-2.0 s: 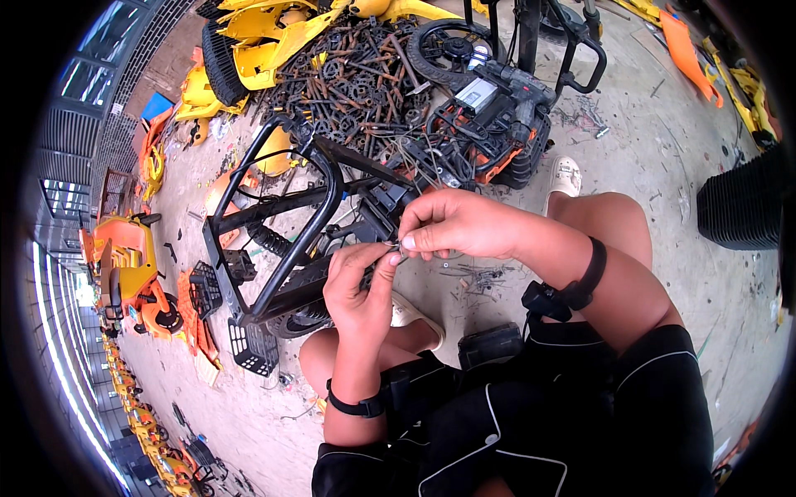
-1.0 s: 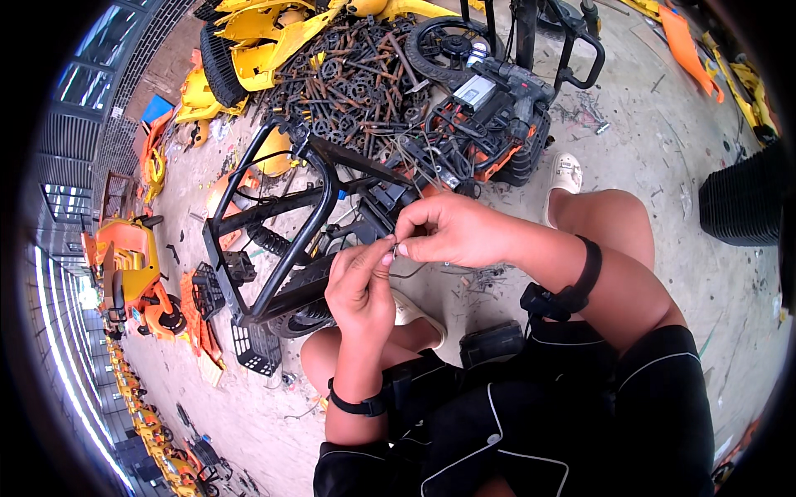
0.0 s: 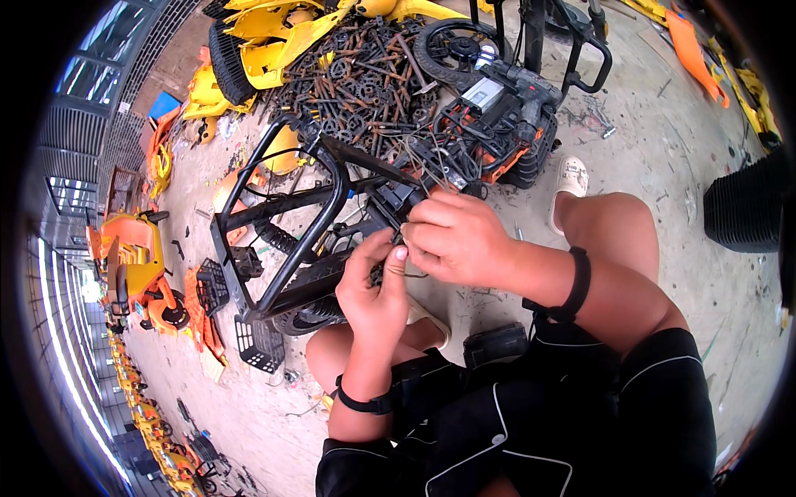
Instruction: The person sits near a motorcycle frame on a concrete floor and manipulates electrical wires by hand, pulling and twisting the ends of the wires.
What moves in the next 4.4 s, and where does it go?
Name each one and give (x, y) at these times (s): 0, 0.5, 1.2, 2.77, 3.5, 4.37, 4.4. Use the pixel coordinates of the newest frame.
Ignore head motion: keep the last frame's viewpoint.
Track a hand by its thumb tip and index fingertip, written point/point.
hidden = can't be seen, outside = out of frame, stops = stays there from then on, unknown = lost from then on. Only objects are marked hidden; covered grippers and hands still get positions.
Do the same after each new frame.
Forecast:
thin dark electrical wires: (400, 240) (401, 256) (397, 260) hidden (368, 243) (393, 244) (395, 244)
left hand: (402, 250)/(391, 240) (396, 260)/(393, 251) (401, 276)/(394, 261) (383, 234)/(373, 217) (361, 261)/(346, 254) (382, 254)/(379, 242) (384, 256)/(381, 244)
right hand: (416, 248)/(416, 237) (407, 253)/(411, 252) (404, 256)/(397, 247) (404, 205)/(378, 202) (385, 232)/(363, 254) (399, 273)/(388, 272) (400, 272)/(390, 273)

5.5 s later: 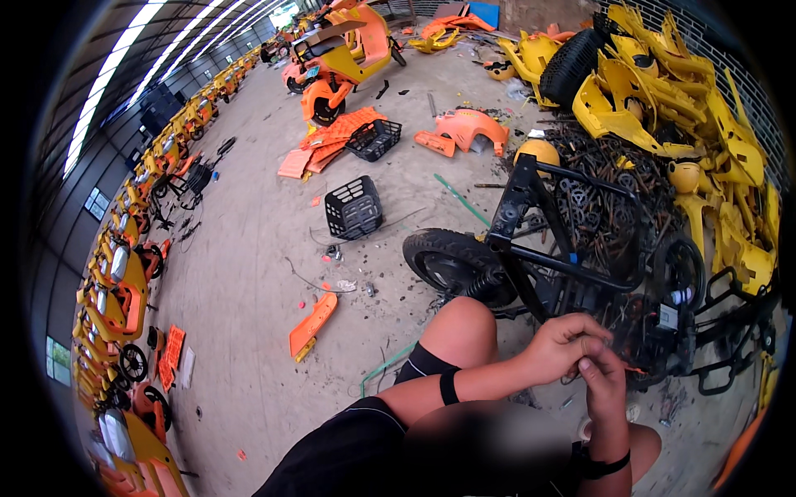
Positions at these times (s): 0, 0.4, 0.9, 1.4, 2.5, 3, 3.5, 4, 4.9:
thin dark electrical wires: (599, 347) (606, 332) (602, 326) (601, 330) (604, 340) (600, 342) (597, 341) (589, 330) (587, 341)
left hand: (595, 339)/(604, 332) (594, 333)/(608, 324) (590, 333)/(598, 317) (591, 329)/(595, 317) (594, 342)/(595, 336) (589, 345)/(592, 338) (586, 342)/(589, 335) (573, 322)/(579, 317) (584, 346)/(586, 321)
right hand: (584, 359)/(577, 351) (591, 347)/(581, 338) (598, 340)/(591, 337) (598, 344)/(594, 342) (620, 359)/(607, 361) (617, 364)/(600, 368) (618, 374)/(603, 376) (592, 349)/(595, 342) (581, 356)/(580, 348)

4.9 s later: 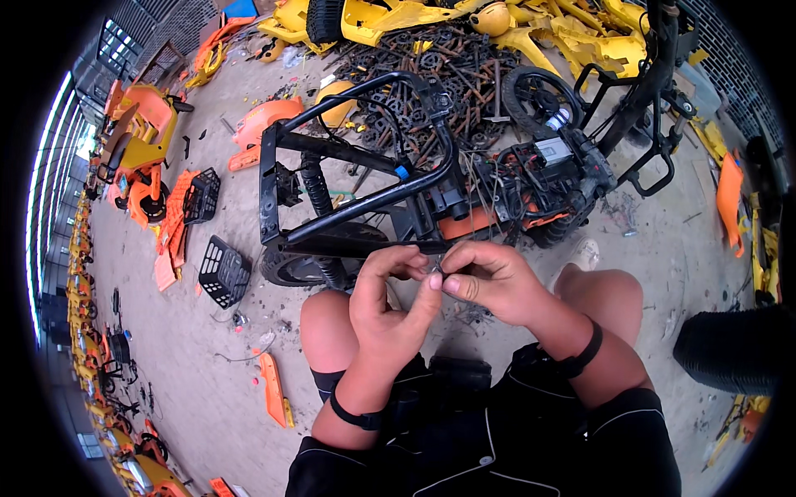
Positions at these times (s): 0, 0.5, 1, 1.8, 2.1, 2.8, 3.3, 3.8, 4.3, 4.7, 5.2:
thin dark electrical wires: (438, 267) (433, 272) (444, 268) (440, 274) (437, 273) (432, 262) (441, 262) (440, 258) (447, 260) (452, 259) (441, 263)
left hand: (436, 275)/(414, 251) (422, 271)/(415, 265) (393, 268)/(386, 264) (425, 277)/(418, 272) (417, 275)/(407, 270) (426, 269)/(427, 250) (441, 275)/(436, 259) stops
right hand: (446, 285)/(440, 276) (447, 289)/(441, 282) (455, 283)/(451, 275) (452, 288)/(444, 279) (452, 286)/(446, 277) (444, 271)/(436, 248) (450, 273)/(439, 249) (451, 265)/(454, 247) (458, 267)/(458, 257) (466, 260)/(466, 254) (453, 269)/(453, 257)

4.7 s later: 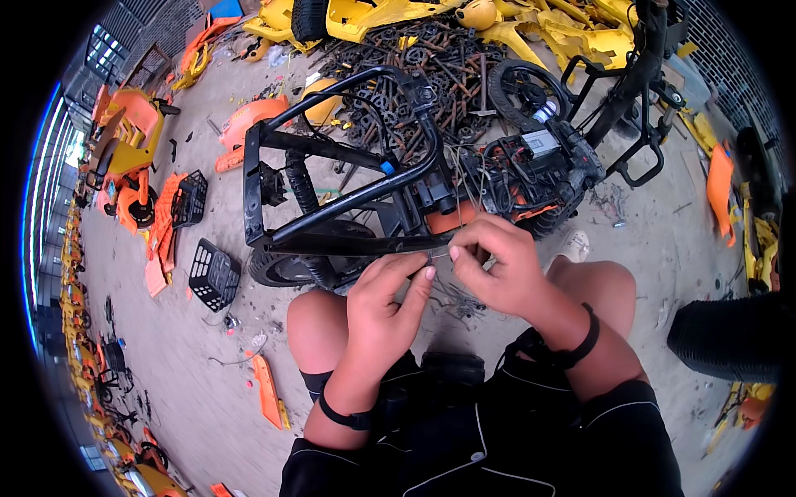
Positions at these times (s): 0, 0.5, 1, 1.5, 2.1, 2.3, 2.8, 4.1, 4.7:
thin dark electrical wires: (440, 253) (429, 259) (430, 265) (434, 253) (428, 262) (428, 263) (434, 275) (440, 262) (437, 263)
left hand: (430, 272)/(426, 259) (431, 273)/(427, 259) (431, 276)/(429, 263) (420, 272)/(416, 261) (428, 275)/(420, 264) (429, 275)/(420, 265) (418, 267)/(409, 260) (436, 274)/(429, 264) (431, 274)/(428, 258)
right hand: (454, 254)/(454, 248) (441, 264)/(440, 252) (442, 268)/(443, 259) (454, 257)/(455, 244) (438, 274)/(441, 261) (439, 276)/(442, 265) (446, 284)/(452, 279) (449, 270)/(452, 255) (440, 279)/(445, 261)

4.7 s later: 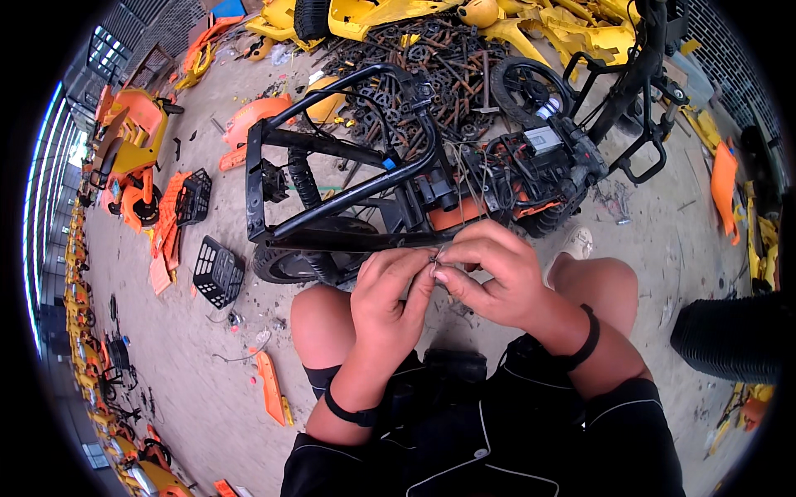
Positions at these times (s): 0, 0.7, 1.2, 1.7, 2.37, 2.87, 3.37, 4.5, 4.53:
thin dark electrical wires: (435, 258) (435, 262) (424, 261) (423, 267) (421, 262) (432, 263) (433, 261) (439, 276) (439, 276)
left hand: (431, 270)/(427, 253) (433, 276)/(429, 257) (427, 273)/(422, 260) (416, 273)/(418, 263) (419, 273)/(418, 261) (429, 277)/(428, 263) (432, 278)/(430, 261) (430, 280)/(444, 297) (430, 281)/(444, 298)
right hand: (439, 275)/(444, 257) (439, 276)/(444, 256) (431, 305)/(432, 278) (434, 297)/(439, 287) (440, 262)/(436, 252) (442, 265)/(433, 254) (444, 268)/(434, 257) (442, 279)/(440, 275) (443, 279)/(439, 275)

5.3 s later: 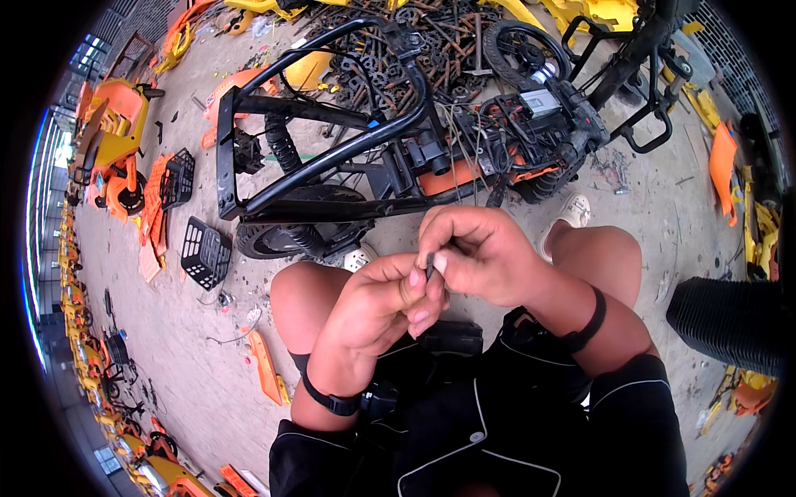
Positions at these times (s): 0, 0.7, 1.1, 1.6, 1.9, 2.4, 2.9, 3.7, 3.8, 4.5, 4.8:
thin dark electrical wires: (429, 263) (415, 242) (416, 243) (418, 237) (419, 236) (416, 246) (419, 252) (415, 253) (415, 255) (423, 272) (419, 265)
left hand: (414, 269)/(436, 295) (405, 251)/(413, 247) (405, 246)/(408, 238) (405, 248)/(407, 246) (406, 249)/(411, 243) (405, 255)/(410, 245) (402, 252)/(409, 251) (393, 254)/(402, 245) (392, 254)/(402, 248) (396, 267)/(414, 259) (395, 262)/(408, 254)
right hand: (431, 263)/(424, 263) (427, 242)/(412, 235) (427, 236)/(411, 233) (434, 236)/(427, 226) (439, 240)/(429, 225) (435, 256)/(415, 235) (439, 259)/(431, 247) (433, 260)/(424, 243) (433, 261)/(425, 244) (432, 265)/(423, 277) (431, 261)/(421, 269)

